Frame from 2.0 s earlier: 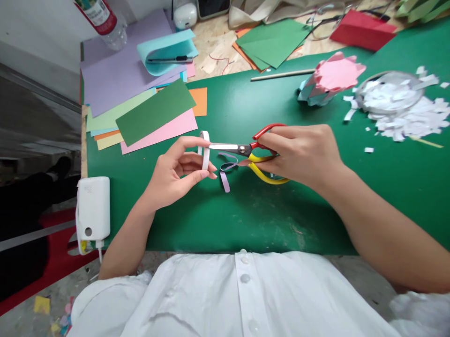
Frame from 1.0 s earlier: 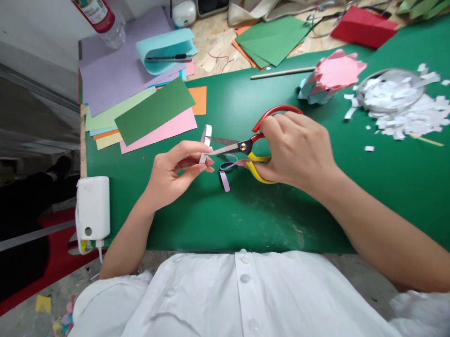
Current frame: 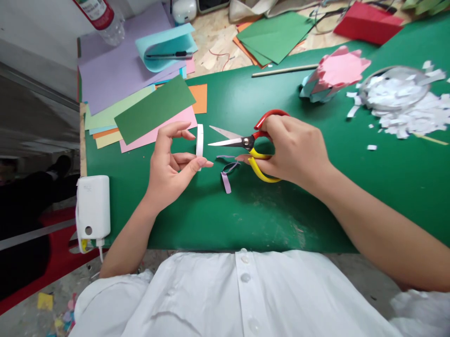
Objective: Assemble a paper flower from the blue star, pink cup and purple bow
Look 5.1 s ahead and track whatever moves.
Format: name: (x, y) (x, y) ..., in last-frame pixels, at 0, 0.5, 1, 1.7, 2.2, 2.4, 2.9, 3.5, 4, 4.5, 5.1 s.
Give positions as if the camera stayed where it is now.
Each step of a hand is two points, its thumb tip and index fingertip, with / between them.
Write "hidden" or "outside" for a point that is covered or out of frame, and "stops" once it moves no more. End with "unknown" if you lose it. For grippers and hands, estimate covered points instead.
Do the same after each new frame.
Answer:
red and yellow scissors: (250, 142) (249, 143) (246, 146) (248, 148) (247, 147) (246, 147) (246, 145) (253, 129) (252, 125) stops
white tape roll: (200, 142) (200, 139) (201, 142) (202, 143) (201, 144) (199, 143) (200, 141) (156, 116) (149, 123) (156, 130) (156, 130)
left hand: (210, 161)/(193, 127) (210, 160)/(195, 126) (211, 161)/(195, 129) (212, 165)/(197, 130) (212, 162)/(197, 129) (210, 161)/(198, 133) (205, 159)/(198, 137) (175, 140)/(166, 118) (176, 141)/(179, 113) (208, 159)/(212, 150) (228, 176)/(223, 176)
right hand: (236, 155)/(253, 132) (235, 156)/(251, 134) (237, 156)/(249, 138) (236, 158)/(252, 143) (238, 154)/(255, 142) (237, 155)/(254, 138) (232, 155)/(253, 132) (249, 141)/(262, 123) (252, 140)/(262, 121) (236, 164)/(233, 164) (232, 172)/(235, 177)

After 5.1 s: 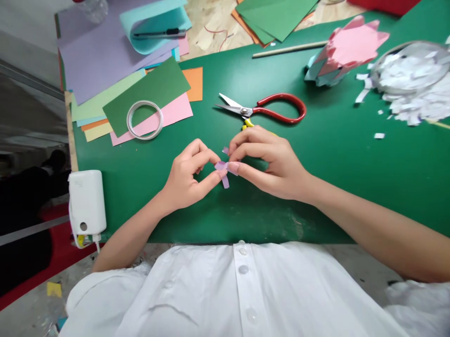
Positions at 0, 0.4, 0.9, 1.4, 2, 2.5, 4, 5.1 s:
long purple paper strip: (223, 166) (226, 161) (227, 157) (224, 163) (224, 164) (224, 162) (230, 156) (229, 155)
left hand: (225, 169)/(219, 169) (223, 170)/(222, 170) (225, 168)/(223, 160) (224, 164)/(222, 167) (224, 165)/(223, 168) (227, 167)/(224, 169) (224, 165)/(223, 159) (223, 162)/(218, 154)

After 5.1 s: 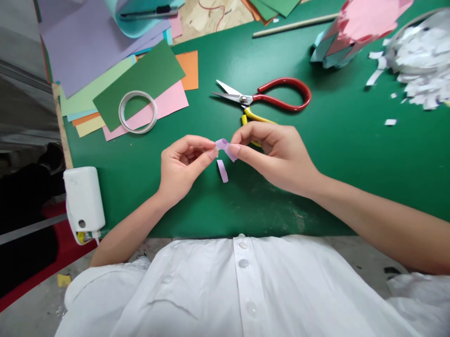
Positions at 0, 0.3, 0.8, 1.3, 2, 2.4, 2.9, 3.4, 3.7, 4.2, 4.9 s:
left hand: (221, 154)/(215, 146) (220, 156)/(210, 137) (222, 155)/(220, 151) (222, 152)/(221, 148) (224, 154)/(221, 152) (225, 155)/(223, 153) (222, 153)/(220, 150) (224, 151)/(221, 150) (224, 152)/(220, 150) (225, 155)/(219, 151) (224, 154)/(222, 154)
right hand: (221, 153)/(232, 154) (222, 150)/(232, 153) (222, 153)/(231, 153) (220, 153)/(230, 157) (234, 148)/(233, 158) (224, 154)/(233, 160) (218, 157)/(229, 162) (222, 156)/(228, 162) (226, 152)/(226, 161) (227, 151)/(226, 159) (230, 152)/(228, 159)

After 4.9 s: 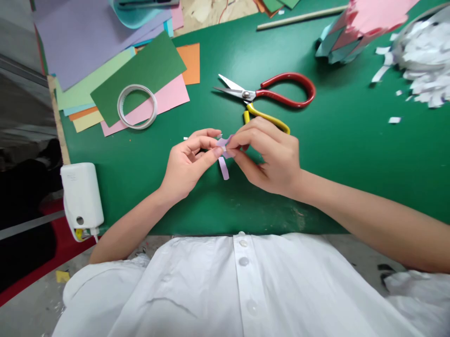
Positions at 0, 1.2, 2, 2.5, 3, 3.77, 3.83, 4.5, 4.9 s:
long purple paper strip: (224, 146) (223, 144) (224, 143) (225, 143) (231, 136) (224, 149) (224, 148) (223, 148) (220, 147)
left hand: (226, 150)/(223, 150) (227, 147)/(223, 153) (228, 153)/(223, 148) (228, 152)/(222, 154) (204, 138)/(199, 144) (219, 148)/(218, 150) (218, 146)/(217, 148) (219, 146)/(217, 149) (217, 144)/(213, 147)
right hand: (232, 148)/(230, 155) (227, 152)/(229, 154) (230, 151)/(227, 154) (230, 151)/(228, 155) (239, 139)/(238, 150) (236, 146)/(233, 151) (238, 143)/(233, 143) (229, 145)/(234, 152) (224, 149)/(235, 154)

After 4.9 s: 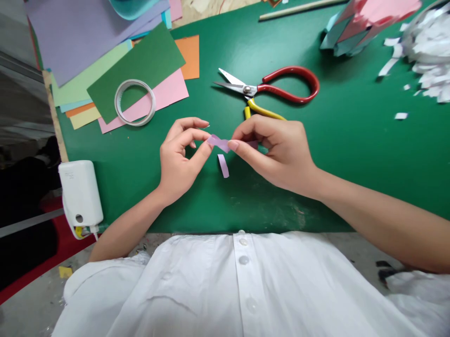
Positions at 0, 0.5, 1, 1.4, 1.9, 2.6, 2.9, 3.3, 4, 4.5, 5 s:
left hand: (216, 141)/(213, 144) (223, 146)/(219, 148) (225, 147)/(222, 150) (228, 152)/(224, 151) (227, 149)/(224, 151) (222, 150)/(220, 148) (222, 148)/(215, 149) (226, 150)/(220, 150) (228, 149)/(220, 149) (215, 143)/(212, 130) (216, 142)/(206, 132)
right hand: (224, 146)/(235, 151) (220, 150)/(235, 154) (222, 148)/(232, 150) (221, 148)/(233, 154) (221, 147)/(232, 154) (222, 150)/(229, 156) (231, 147)/(231, 153) (226, 151)/(230, 154) (220, 156)/(226, 155) (229, 143)/(231, 150) (231, 143)/(230, 150)

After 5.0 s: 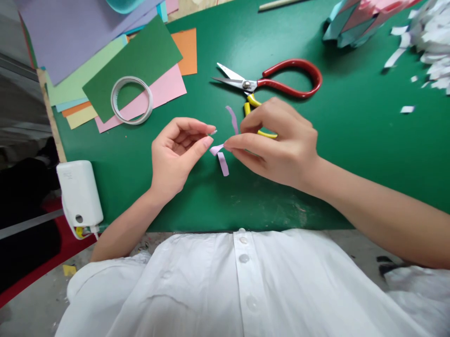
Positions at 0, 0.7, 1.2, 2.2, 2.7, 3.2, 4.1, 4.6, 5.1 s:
long purple paper strip: (220, 147) (225, 144) (223, 138) (230, 136) (229, 137) (229, 139) stops
left hand: (215, 140)/(205, 130) (219, 146)/(206, 131) (227, 153)/(208, 130) (228, 145)/(209, 137) (226, 143)/(207, 134) (227, 146)/(212, 139) (223, 147)/(217, 152) (224, 147)/(220, 154) (224, 147)/(218, 151)
right hand: (230, 141)/(230, 147) (226, 148)/(224, 151) (220, 154)/(235, 151) (220, 141)/(230, 151) (214, 148)/(229, 152) (214, 153)/(228, 154) (218, 149)/(231, 153) (217, 150)/(230, 154) (222, 146)/(228, 153)

